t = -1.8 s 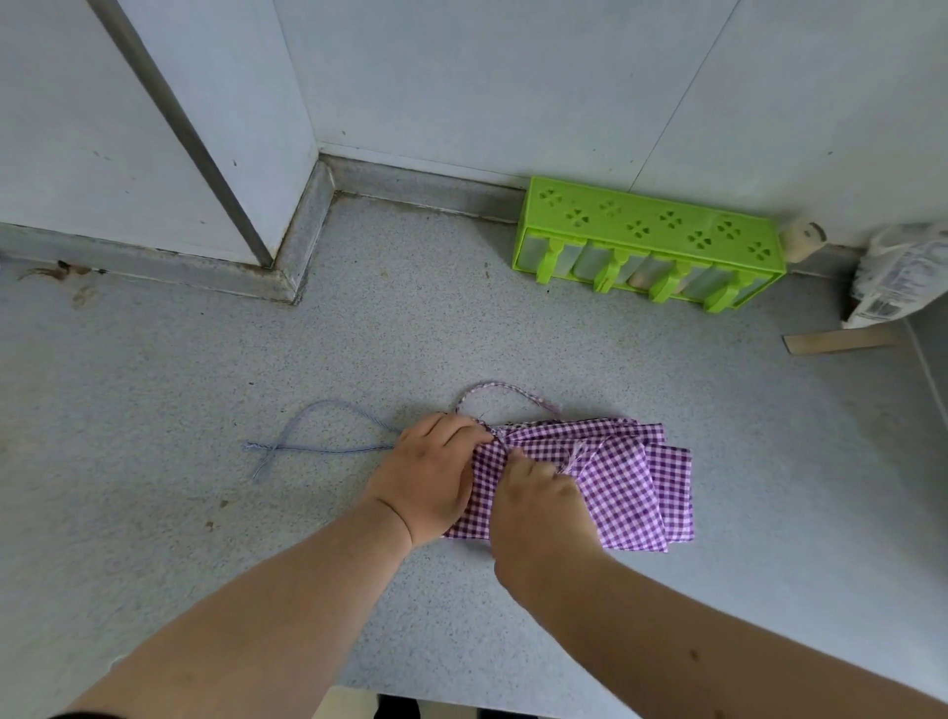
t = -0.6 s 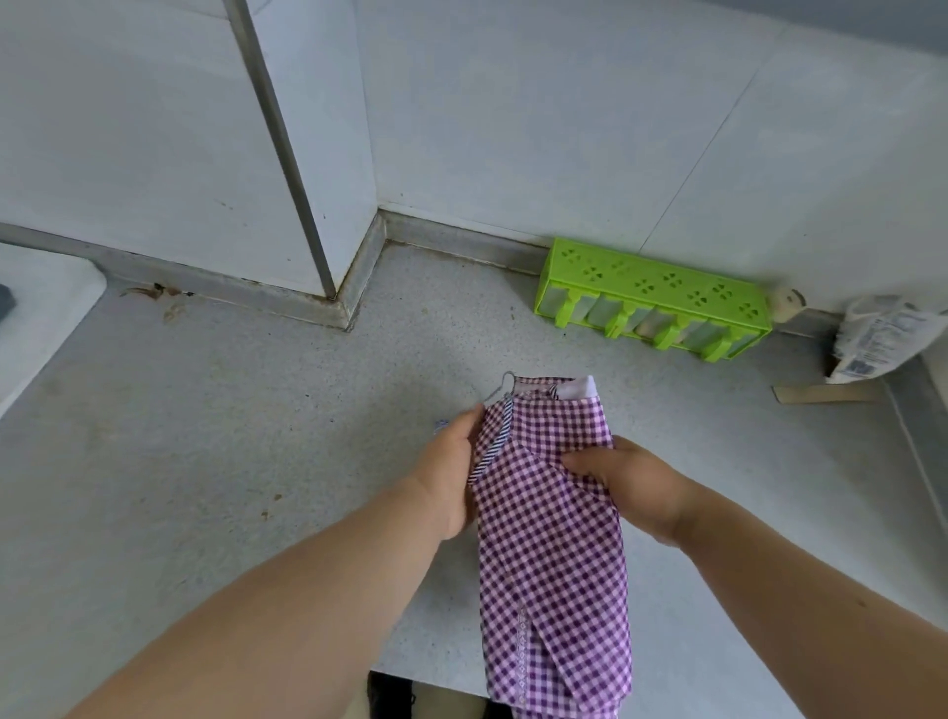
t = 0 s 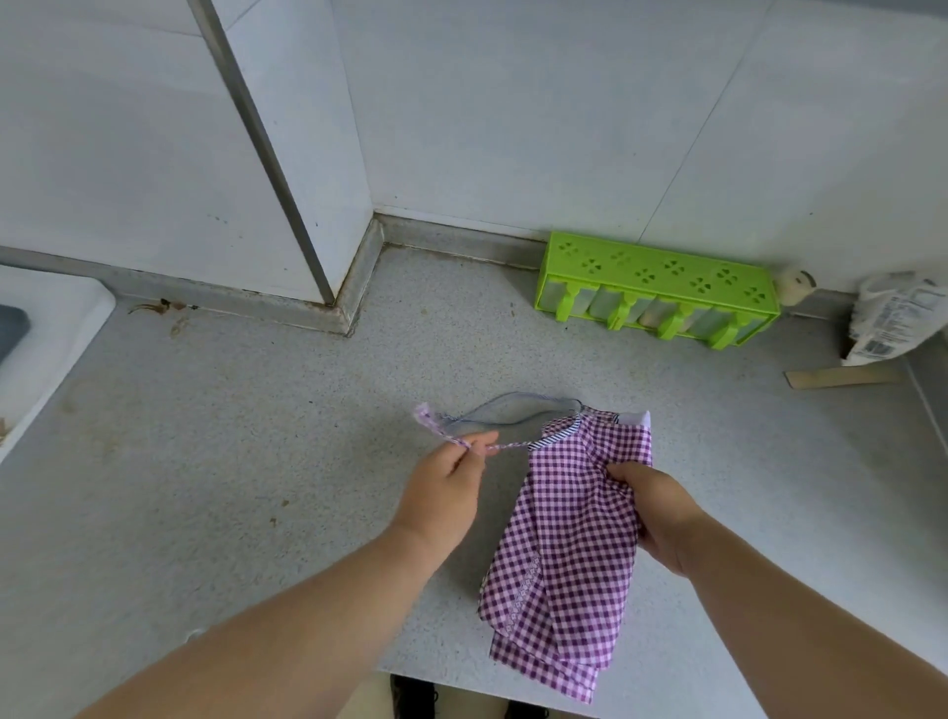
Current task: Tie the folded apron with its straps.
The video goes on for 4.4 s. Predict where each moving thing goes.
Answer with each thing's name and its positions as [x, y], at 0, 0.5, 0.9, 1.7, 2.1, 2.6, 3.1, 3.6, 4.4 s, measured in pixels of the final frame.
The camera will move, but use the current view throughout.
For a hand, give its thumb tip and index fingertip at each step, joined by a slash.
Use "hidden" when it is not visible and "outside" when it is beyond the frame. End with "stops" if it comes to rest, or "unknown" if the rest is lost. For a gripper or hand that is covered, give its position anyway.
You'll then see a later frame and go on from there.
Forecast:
purple checkered apron: [572, 541] [563, 561] [565, 560] [566, 565] [567, 560] [579, 568] [582, 570] [578, 567] [576, 566]
left hand: [480, 439]/[502, 434] [600, 499]/[581, 494] [585, 500]/[577, 473] [631, 521]/[607, 486] [623, 526]/[599, 488] [636, 530]/[627, 510] [648, 518]/[641, 526] [643, 509]/[642, 506] [638, 504]/[621, 507]
right hand: [609, 472]/[605, 470] [600, 485]/[602, 491] [608, 487]/[608, 513] [639, 516]/[635, 524] [672, 542]/[682, 561] [657, 498]/[672, 527] [651, 488]/[653, 505] [644, 510]/[651, 508] [680, 507]/[670, 506]

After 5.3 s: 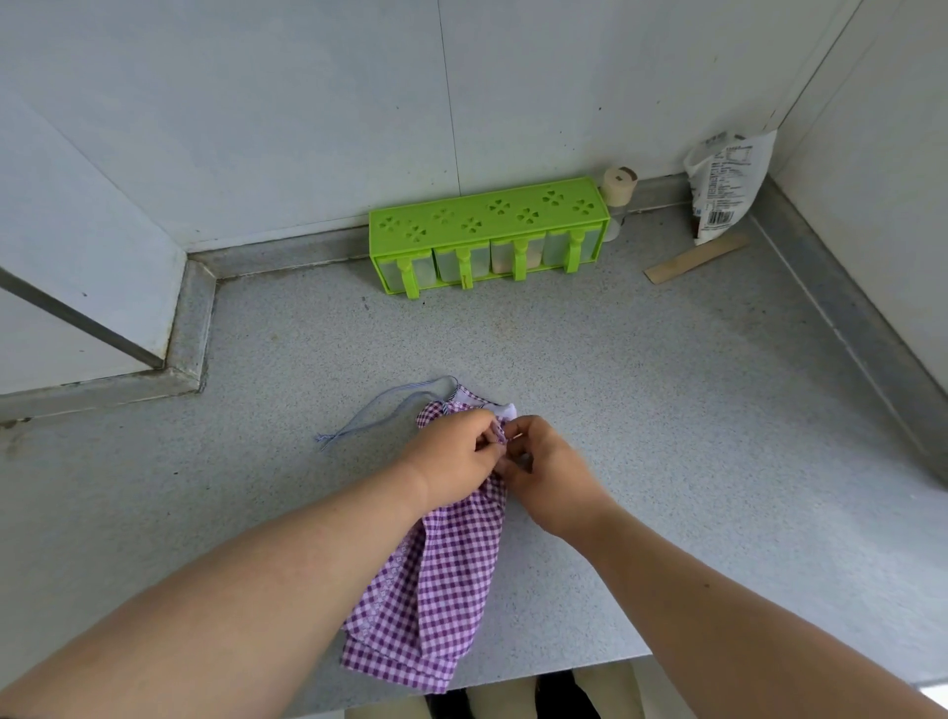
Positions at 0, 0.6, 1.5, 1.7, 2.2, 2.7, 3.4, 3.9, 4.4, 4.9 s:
purple checkered apron: [441, 541] [439, 544] [445, 551] [442, 552] [441, 549] [438, 557] [437, 566] stops
left hand: [500, 442]/[493, 451] [497, 449]/[490, 458] [497, 459]/[497, 463] [498, 454]/[497, 462] [492, 438]/[489, 448] [497, 450]/[487, 460] [498, 456]/[498, 460] [494, 461]/[497, 458] [505, 463]/[500, 451] [496, 468]/[490, 455]
right hand: [500, 458]/[501, 439] [497, 475]/[507, 463] [505, 478]/[512, 478] [506, 479]/[520, 477] [521, 521]/[524, 526] [501, 486]/[507, 508] [537, 462]/[523, 488] [504, 459]/[498, 462] [508, 455]/[499, 451] [510, 453]/[496, 450]

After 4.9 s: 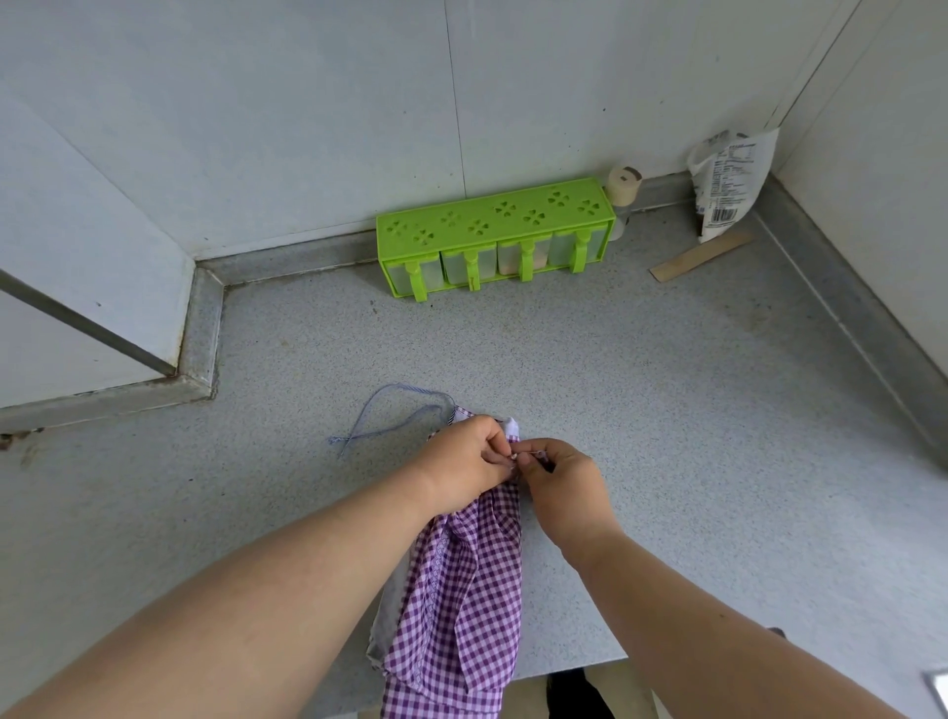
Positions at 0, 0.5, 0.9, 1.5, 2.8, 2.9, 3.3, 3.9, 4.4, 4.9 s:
left hand: [510, 468]/[504, 456] [506, 454]/[515, 454] [507, 454]/[525, 448] [499, 457]/[494, 465] [453, 517]/[455, 493] [456, 504]/[457, 478] [443, 483]/[441, 443] [451, 512]/[439, 501] [446, 522]/[439, 485] [429, 476]/[430, 472]
right hand: [524, 453]/[510, 450] [524, 477]/[521, 476] [527, 472]/[526, 469] [523, 487]/[540, 499] [487, 546]/[451, 492] [477, 536]/[457, 498] [447, 614]/[474, 490] [491, 686]/[475, 579] [449, 601]/[466, 605] [453, 488]/[452, 480]

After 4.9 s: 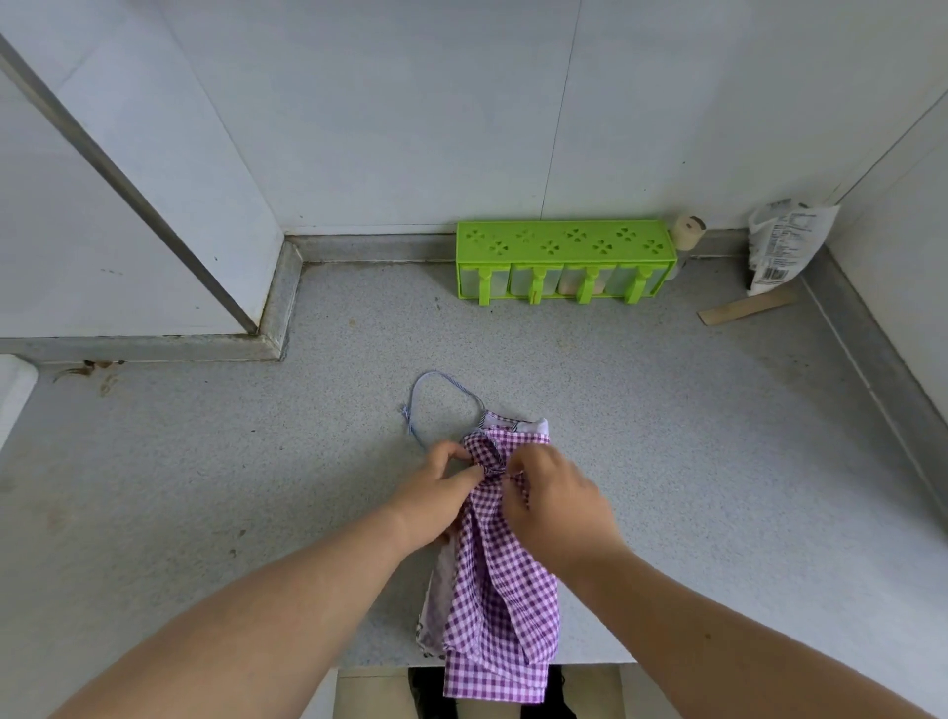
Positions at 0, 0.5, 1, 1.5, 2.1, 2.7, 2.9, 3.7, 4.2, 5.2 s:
purple checkered apron: [495, 563] [495, 557] [507, 564] [504, 560] [499, 566] [497, 604] [506, 589] [545, 587] [519, 597] [522, 590]
left hand: [481, 462]/[480, 460] [461, 451]/[471, 471] [503, 411]/[509, 426] [460, 388]/[463, 412] [413, 397]/[412, 420] [439, 361]/[442, 374] [482, 361]/[474, 372] [502, 330]/[503, 353] [484, 365]/[485, 394] [482, 377]/[464, 402]
right hand: [508, 474]/[506, 468] [482, 424]/[484, 453] [520, 421]/[509, 447] [545, 400]/[525, 421] [563, 373]/[541, 390] [505, 357]/[505, 357] [492, 371]/[485, 387] [493, 363]/[482, 373] [486, 359]/[481, 374] [531, 403]/[501, 418]

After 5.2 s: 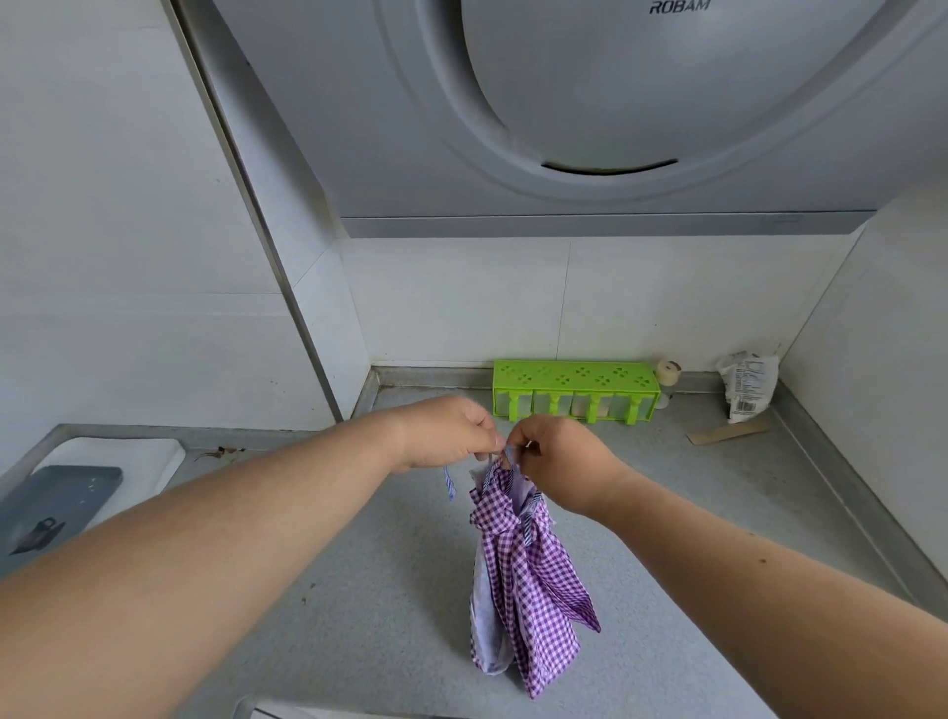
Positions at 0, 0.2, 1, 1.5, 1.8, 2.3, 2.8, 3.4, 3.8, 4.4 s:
purple checkered apron: [524, 581] [522, 579] [520, 583] [523, 585] [519, 587] [518, 598] [514, 596] [504, 592] [493, 589] [492, 585]
left hand: [503, 438]/[492, 452] [495, 441]/[492, 448] [463, 442]/[500, 443] [472, 442]/[477, 440] [475, 450]/[482, 447] [468, 468]/[470, 460] [466, 467]/[467, 462] [425, 467]/[442, 461] [406, 496]/[429, 487] [382, 516]/[402, 506]
right hand: [533, 458]/[514, 463] [496, 442]/[509, 451] [519, 434]/[515, 460] [536, 431]/[523, 448] [520, 426]/[494, 447] [507, 457]/[491, 455] [486, 465]/[468, 470] [497, 446]/[482, 458] [458, 461]/[448, 470] [427, 482]/[421, 481]

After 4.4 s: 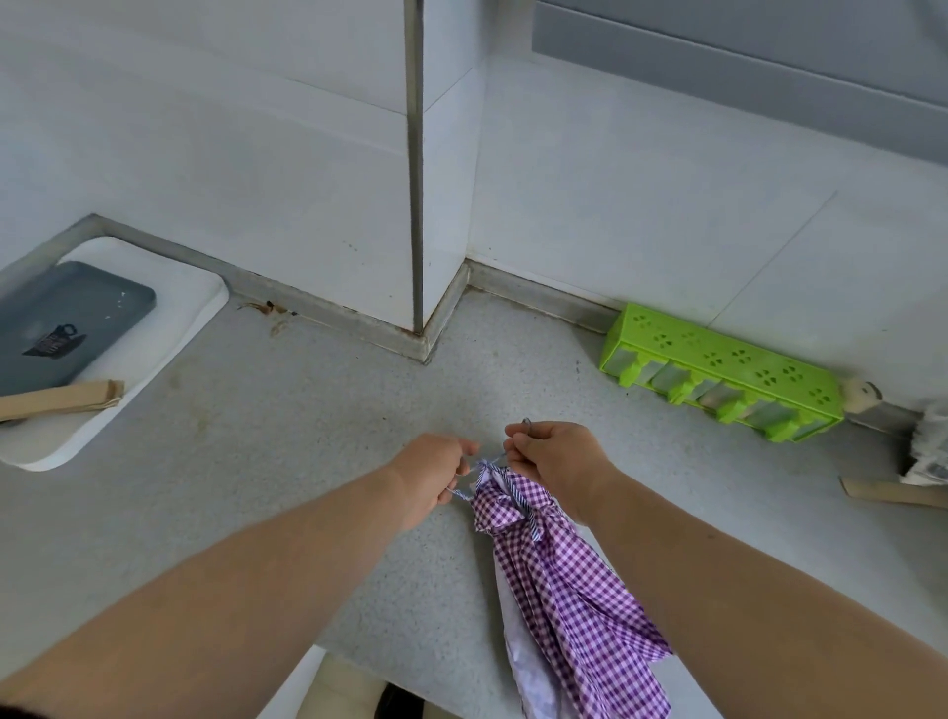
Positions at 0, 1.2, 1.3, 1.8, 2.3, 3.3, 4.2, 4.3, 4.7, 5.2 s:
left hand: [449, 462]/[475, 455] [457, 440]/[451, 463] [459, 445]/[450, 461] [456, 458]/[472, 460] [462, 457]/[456, 474] [438, 442]/[426, 464] [380, 433]/[377, 444] [385, 434]/[381, 453] [448, 470]/[453, 444] [445, 462]/[450, 460]
right hand: [517, 442]/[508, 437] [464, 454]/[461, 458] [460, 454]/[459, 467] [458, 444]/[464, 452] [477, 459]/[461, 441] [464, 455]/[473, 465] [490, 473]/[493, 486] [485, 467]/[491, 480] [480, 473]/[484, 480] [479, 476]/[483, 479]

